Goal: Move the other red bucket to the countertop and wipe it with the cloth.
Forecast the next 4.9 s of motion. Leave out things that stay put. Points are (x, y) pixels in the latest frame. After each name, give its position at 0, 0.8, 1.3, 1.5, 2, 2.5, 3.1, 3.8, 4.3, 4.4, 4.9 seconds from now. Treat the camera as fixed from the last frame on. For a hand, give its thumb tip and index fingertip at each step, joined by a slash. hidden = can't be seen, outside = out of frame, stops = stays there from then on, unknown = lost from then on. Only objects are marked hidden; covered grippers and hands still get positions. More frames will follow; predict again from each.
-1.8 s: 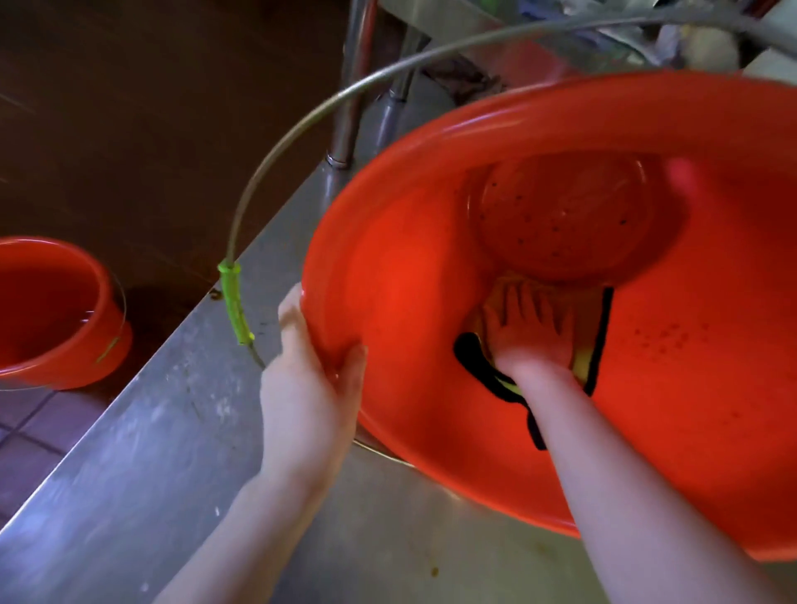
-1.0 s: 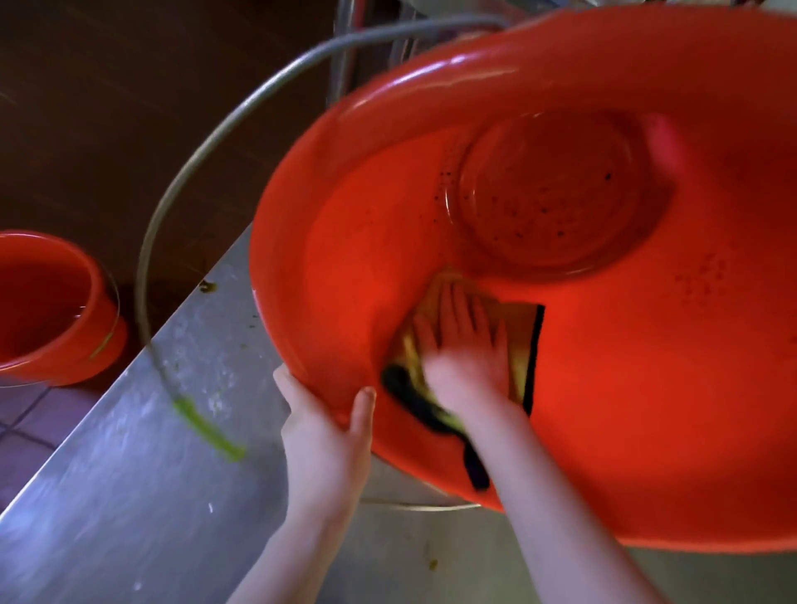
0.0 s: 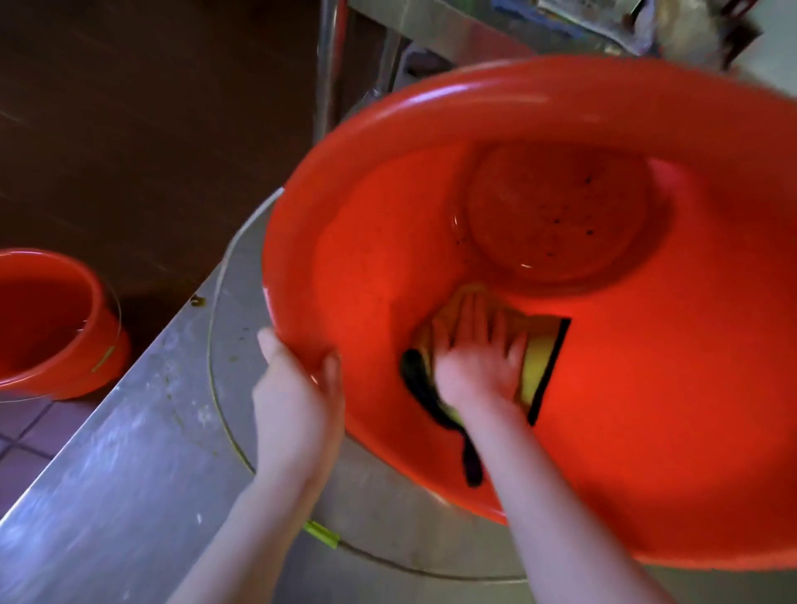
red plastic bucket: (554, 293) (547, 300) (547, 271) (543, 282) (548, 306) (565, 297) (570, 290) (553, 267) (531, 256) (534, 260) (511, 262)
yellow cloth with black trim: (483, 361) (434, 404) (478, 320) (477, 321) (448, 390) (486, 340) (500, 329) (446, 372) (449, 336) (423, 362) (455, 321)
left hand: (327, 348)/(286, 334) (341, 375)/(310, 371) (342, 396)/(322, 364) (311, 314)/(326, 257) (364, 412)/(360, 367) (391, 423)/(396, 376) (405, 442)/(410, 363) (358, 404)/(360, 327) (358, 428)/(363, 359) (356, 427)/(360, 359) (366, 439)/(362, 370)
right hand: (443, 323)/(476, 296) (380, 371)/(417, 330) (445, 275)/(474, 262) (445, 277)/(473, 262) (403, 351)/(439, 319) (450, 311)/(464, 283) (462, 292)/(485, 269) (396, 340)/(426, 294) (408, 293)/(436, 271) (377, 316)/(411, 279) (416, 279)/(443, 260)

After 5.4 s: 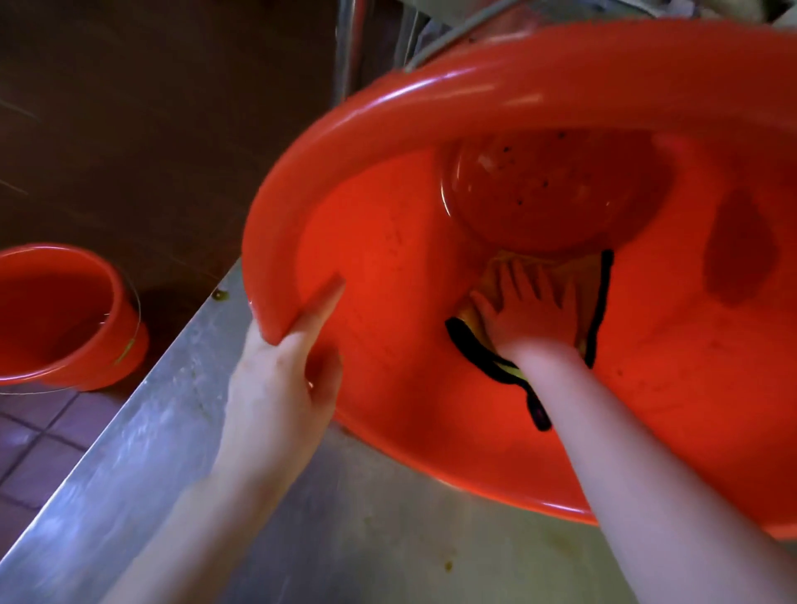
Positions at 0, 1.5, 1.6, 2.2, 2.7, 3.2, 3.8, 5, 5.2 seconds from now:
red plastic bucket: (542, 249) (560, 237) (566, 240) (662, 154) (676, 138) (660, 86) (682, 82) (744, 131) (742, 117)
yellow cloth with black trim: (533, 321) (414, 288) (382, 291) (531, 209) (457, 221) (429, 240) (445, 192) (486, 201) (479, 247)
left hand: (330, 358)/(340, 275) (329, 385)/(339, 284) (297, 360)/(312, 255) (290, 29)/outside outside outside outside outside outside
right hand: (479, 291)/(507, 262) (384, 237)/(403, 205) (350, 250)/(373, 197) (558, 184)/(555, 90) (435, 241)/(421, 192) (412, 263)/(386, 234) (411, 192)/(399, 130) (438, 212)/(410, 186) (449, 294)/(414, 281)

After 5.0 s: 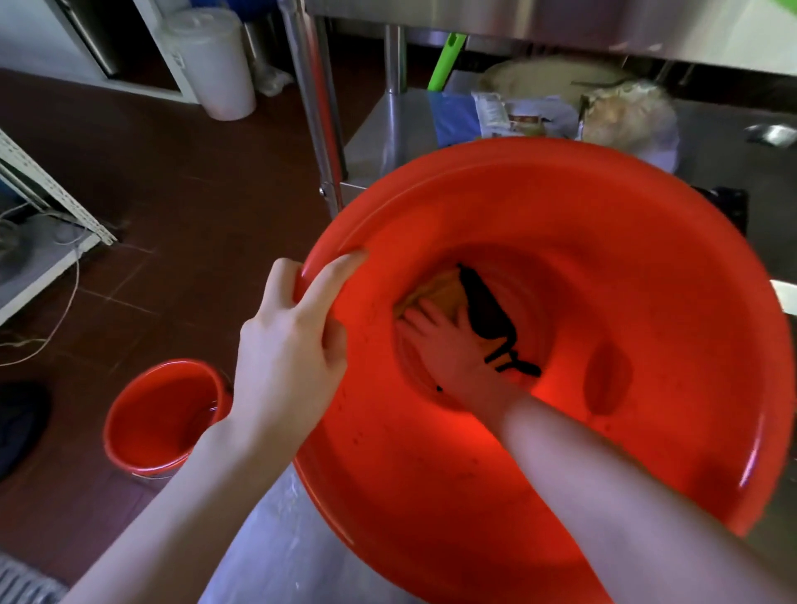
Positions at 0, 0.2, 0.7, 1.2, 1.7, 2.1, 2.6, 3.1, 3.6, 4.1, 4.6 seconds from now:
red plastic bucket: (529, 361) (522, 357) (526, 366) (501, 364) (507, 371) (490, 367) (495, 369) (515, 388) (526, 393) (537, 401) (541, 408)
yellow cloth with black trim: (458, 321) (462, 355) (463, 317) (433, 339) (497, 330) (461, 375) (381, 356) (531, 380) (541, 366) (537, 374) (469, 419)
left hand: (323, 322)/(357, 249) (319, 322)/(355, 248) (320, 342)/(351, 272) (303, 378)/(317, 303) (314, 383)/(324, 306) (297, 374)/(307, 302) (301, 384)/(317, 313) (322, 388)/(339, 319) (336, 399)/(351, 325) (341, 402)/(359, 325) (340, 405)/(360, 336)
right hand: (421, 339)/(399, 319) (441, 399)/(415, 389) (428, 324)/(433, 272) (407, 361)/(382, 328) (473, 343)/(483, 289) (430, 390)/(438, 350) (374, 342)/(367, 320) (499, 390)/(499, 387) (507, 385)/(502, 363) (494, 382)/(507, 347) (436, 409)/(433, 406)

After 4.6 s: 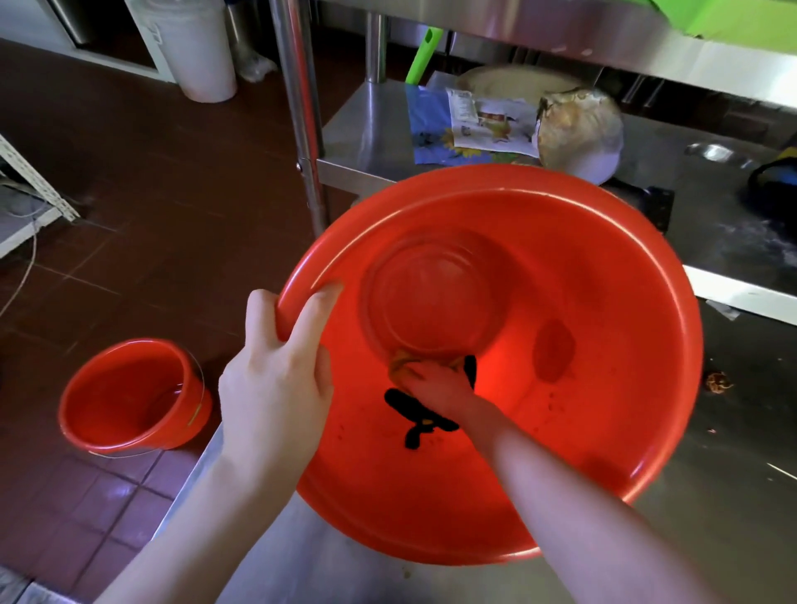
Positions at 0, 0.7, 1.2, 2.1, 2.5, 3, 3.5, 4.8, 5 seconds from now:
red plastic bucket: (479, 351) (477, 354) (484, 350) (474, 329) (468, 326) (453, 330) (355, 355) (300, 401) (272, 392)
yellow cloth with black trim: (428, 389) (478, 368) (419, 386) (455, 279) (405, 331) (419, 355) (550, 359) (249, 367) (288, 348)
left hand: (305, 346)/(327, 284) (304, 361)/(322, 294) (308, 361)/(320, 299) (295, 351)/(313, 290) (289, 345)/(303, 287) (279, 351)/(289, 285) (286, 352)/(251, 314) (127, 275)/(137, 230) (121, 253)/(131, 198)
right hand: (398, 377)/(396, 377) (447, 369)/(448, 349) (397, 377)/(385, 366) (439, 266)/(453, 242) (388, 358)/(369, 325) (427, 325)/(401, 301) (626, 309)/(609, 250) (137, 343)/(179, 273) (218, 315)/(254, 256)

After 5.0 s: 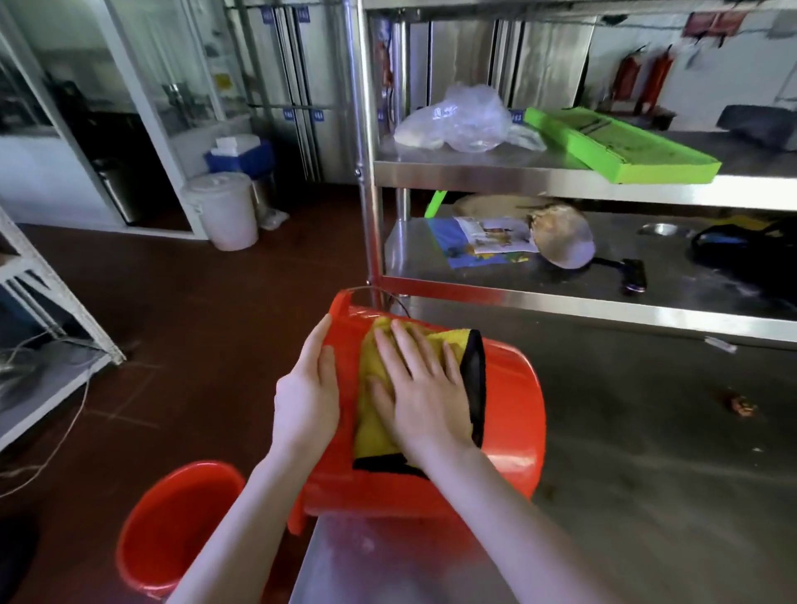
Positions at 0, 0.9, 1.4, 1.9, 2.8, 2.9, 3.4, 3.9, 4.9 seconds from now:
red plastic bucket: (423, 421) (438, 425) (457, 445) (450, 442) (478, 446) (486, 444) (471, 451) (476, 468) (500, 461)
yellow cloth with black trim: (418, 396) (529, 414) (437, 430) (529, 429) (488, 410) (441, 409) (543, 410) (459, 468) (517, 422)
left hand: (325, 341)/(331, 308) (336, 397)/(349, 361) (367, 378)/(353, 349) (376, 356)/(350, 331) (377, 425)/(370, 375) (375, 423)/(368, 374) (371, 445)/(370, 397) (385, 340)/(343, 280) (395, 399)/(407, 364)
right hand: (374, 377)/(384, 338) (510, 356)/(514, 339) (380, 431)/(380, 376) (497, 386)/(514, 353) (441, 360)/(446, 332) (386, 385)/(391, 344) (509, 351)/(500, 336) (397, 469)/(398, 405) (478, 366)/(480, 340)

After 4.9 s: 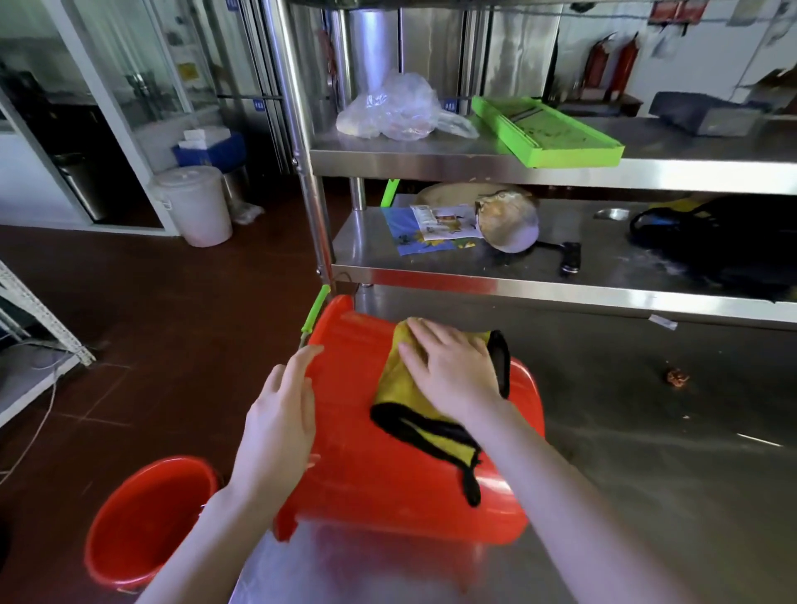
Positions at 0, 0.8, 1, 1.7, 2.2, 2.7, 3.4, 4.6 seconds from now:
red plastic bucket: (411, 430) (406, 425) (407, 428) (412, 438) (402, 409) (401, 411) (405, 424) (363, 431)
yellow cloth with black trim: (441, 396) (496, 391) (378, 391) (497, 402) (423, 393) (378, 388) (489, 390) (351, 437)
left hand: (311, 376)/(324, 343) (303, 398)/(320, 375) (297, 406)/(308, 365) (329, 381)/(310, 292) (305, 445)/(306, 357) (299, 465)/(297, 371) (324, 347)/(310, 303) (293, 310)/(278, 296)
right hand: (401, 344)/(410, 321) (464, 332)/(462, 326) (323, 364)/(337, 325) (470, 355)/(486, 332) (383, 363)/(394, 327) (324, 369)/(332, 330) (464, 337)/(467, 323) (297, 449)/(288, 395)

